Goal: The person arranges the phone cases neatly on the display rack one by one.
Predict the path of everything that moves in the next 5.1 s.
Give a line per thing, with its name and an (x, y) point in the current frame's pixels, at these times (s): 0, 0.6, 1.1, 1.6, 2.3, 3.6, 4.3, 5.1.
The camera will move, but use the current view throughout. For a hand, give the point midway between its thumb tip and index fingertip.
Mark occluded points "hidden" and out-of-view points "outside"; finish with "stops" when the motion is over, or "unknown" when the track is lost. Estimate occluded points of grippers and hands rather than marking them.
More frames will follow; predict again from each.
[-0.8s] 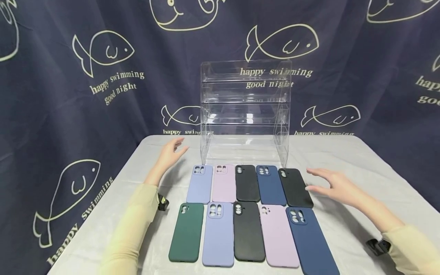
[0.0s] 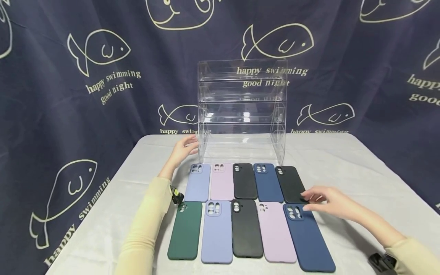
dark blue phone case: (308, 237) (308, 237) (309, 237) (309, 238) (310, 229) (304, 186) (299, 154) (297, 120)
left hand: (200, 139) (203, 141) (202, 141) (203, 142) (203, 141) (204, 143) (199, 137) (202, 127)
right hand: (309, 203) (311, 211) (311, 216) (312, 220) (311, 201) (316, 163) (316, 132) (316, 97)

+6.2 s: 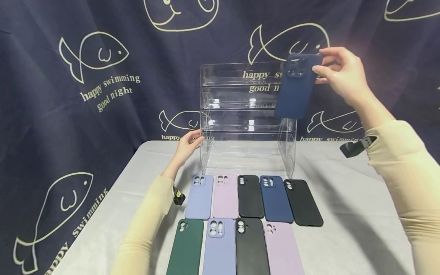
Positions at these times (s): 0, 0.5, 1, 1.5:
dark blue phone case: (297, 86) (291, 70) (285, 58) (278, 47)
right hand: (321, 59) (315, 45) (308, 31) (301, 22)

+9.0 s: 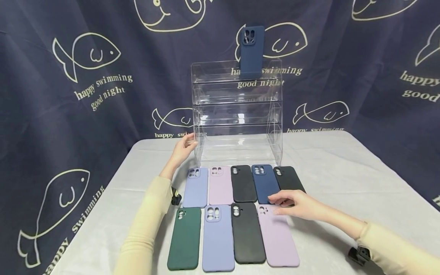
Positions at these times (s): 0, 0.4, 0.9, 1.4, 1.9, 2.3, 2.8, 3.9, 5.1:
pink phone case: (278, 235) (278, 235) (278, 235) (278, 235) (279, 237) (281, 240) (281, 234) (281, 225) (271, 146)
left hand: (199, 138) (199, 139) (200, 144) stops
right hand: (277, 207) (280, 211) (281, 213) (283, 218) (283, 219) (286, 221) (283, 211) (285, 200) (286, 126)

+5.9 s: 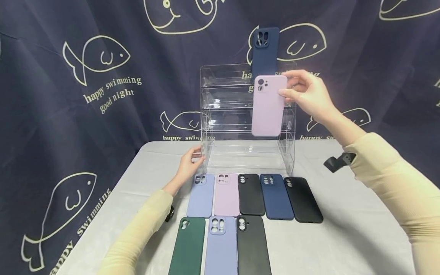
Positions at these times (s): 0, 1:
pink phone case: (269, 105) (247, 62)
right hand: (286, 84) (264, 40)

